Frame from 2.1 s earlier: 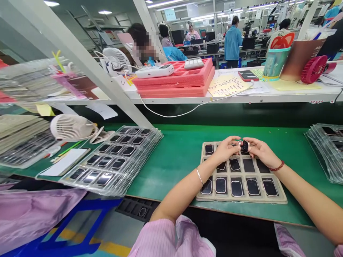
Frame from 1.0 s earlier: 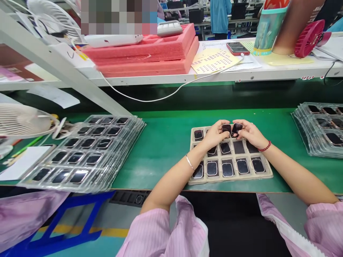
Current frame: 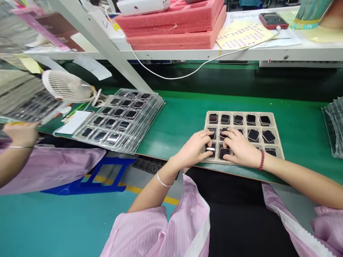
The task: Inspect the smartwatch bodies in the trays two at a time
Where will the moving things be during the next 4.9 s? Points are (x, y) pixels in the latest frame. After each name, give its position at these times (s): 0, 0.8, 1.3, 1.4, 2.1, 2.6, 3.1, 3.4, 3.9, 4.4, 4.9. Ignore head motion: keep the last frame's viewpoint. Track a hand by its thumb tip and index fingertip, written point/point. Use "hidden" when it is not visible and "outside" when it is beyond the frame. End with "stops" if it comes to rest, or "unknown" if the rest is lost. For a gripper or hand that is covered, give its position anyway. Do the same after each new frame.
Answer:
smartwatch body with black screen: (211, 150) (239, 117) (237, 116) (237, 117) (237, 121) stops
smartwatch body with black screen: (225, 152) (253, 115) (250, 118) (250, 118) (255, 122) stops
left hand: (211, 151)/(210, 147) (240, 116)/(242, 107) (239, 116)/(241, 110) (238, 117)/(242, 110) (238, 118)/(241, 117) (238, 122)/(241, 115) (238, 122)/(240, 116) (238, 122)/(240, 117) (238, 122)/(240, 117) (238, 119)/(241, 116) (235, 121)/(241, 115)
right hand: (223, 157)/(224, 149) (256, 115)/(251, 107) (253, 118)/(246, 112) (252, 118)/(246, 112) (253, 116)/(249, 116) (253, 118)/(249, 117) (249, 122)/(248, 117) (249, 121)/(248, 118) (248, 122)/(247, 118) (250, 120)/(248, 117) (249, 124)/(247, 119)

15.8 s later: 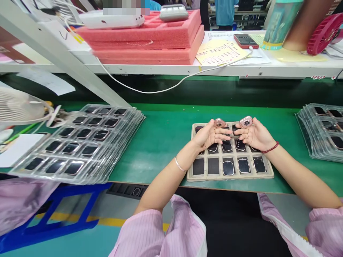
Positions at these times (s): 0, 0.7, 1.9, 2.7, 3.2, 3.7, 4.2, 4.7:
smartwatch body with black screen: (219, 124) (223, 130) (225, 131) (225, 132) (224, 131) (257, 234) (218, 135) (223, 130)
smartwatch body with black screen: (246, 122) (241, 132) (240, 133) (240, 134) (240, 134) (241, 133) (260, 175) (270, 189)
left hand: (216, 117)/(228, 126) (227, 135)/(229, 123) (227, 136)/(230, 124) (227, 135)/(230, 127) (225, 139)/(228, 124) outside/(279, 237) (221, 153)/(227, 126) (228, 136)/(226, 125)
right hand: (252, 116)/(236, 127) (235, 137)/(235, 128) (236, 138)/(234, 129) (236, 137)/(234, 130) (236, 139)/(234, 130) (236, 137)/(234, 129) (275, 179)/(247, 159) (293, 187)/(243, 165)

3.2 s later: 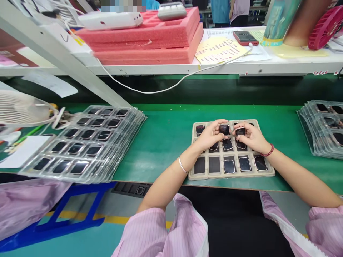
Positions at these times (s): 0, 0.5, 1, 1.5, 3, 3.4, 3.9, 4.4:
smartwatch body with black screen: (224, 130) (255, 233) (217, 135) (223, 129) (209, 137) (225, 132) (222, 130) (224, 127)
smartwatch body with black screen: (240, 133) (241, 131) (258, 171) (265, 184) (278, 138) (237, 130) (237, 130) (235, 126)
left hand: (225, 138)/(227, 123) (240, 253)/(276, 233) (220, 151)/(225, 125) (228, 134)/(226, 123) (216, 147)/(221, 121) (229, 136)/(231, 129) (224, 136)/(228, 127) (227, 130)/(228, 119)
right hand: (236, 137)/(234, 128) (236, 136)/(234, 128) (272, 176)/(245, 157) (290, 183)/(242, 163) (254, 138)/(245, 116) (234, 132)/(229, 126) (236, 135)/(230, 126) (236, 131)/(230, 118)

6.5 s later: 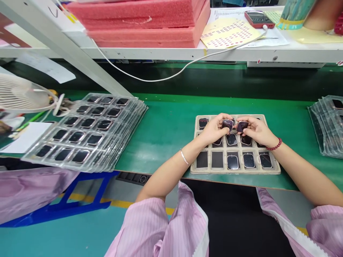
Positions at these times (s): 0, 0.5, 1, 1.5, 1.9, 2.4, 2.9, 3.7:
smartwatch body with black screen: (227, 125) (205, 155) (201, 160) stops
smartwatch body with black screen: (242, 126) (229, 145) (223, 152) (217, 159) stops
smartwatch body with black screen: (233, 161) (233, 161) (233, 161) (230, 122) (229, 122) (232, 125) (229, 122) (229, 125)
smartwatch body with black screen: (249, 161) (249, 161) (249, 158) (246, 122) (244, 121) (241, 125) (244, 122) (245, 125)
left hand: (229, 131)/(232, 120) (213, 151)/(213, 152) (234, 163)/(232, 156) (237, 124)/(235, 119) (233, 124)/(235, 114) (236, 127)/(234, 115) (229, 128)/(233, 114) (231, 127)/(234, 121)
right hand: (240, 131)/(235, 121) (227, 147)/(225, 148) (249, 159)/(252, 158) (244, 120)/(244, 119) (243, 124)/(240, 114) (242, 129)/(237, 120) (243, 126)/(238, 116) (241, 126)/(239, 122)

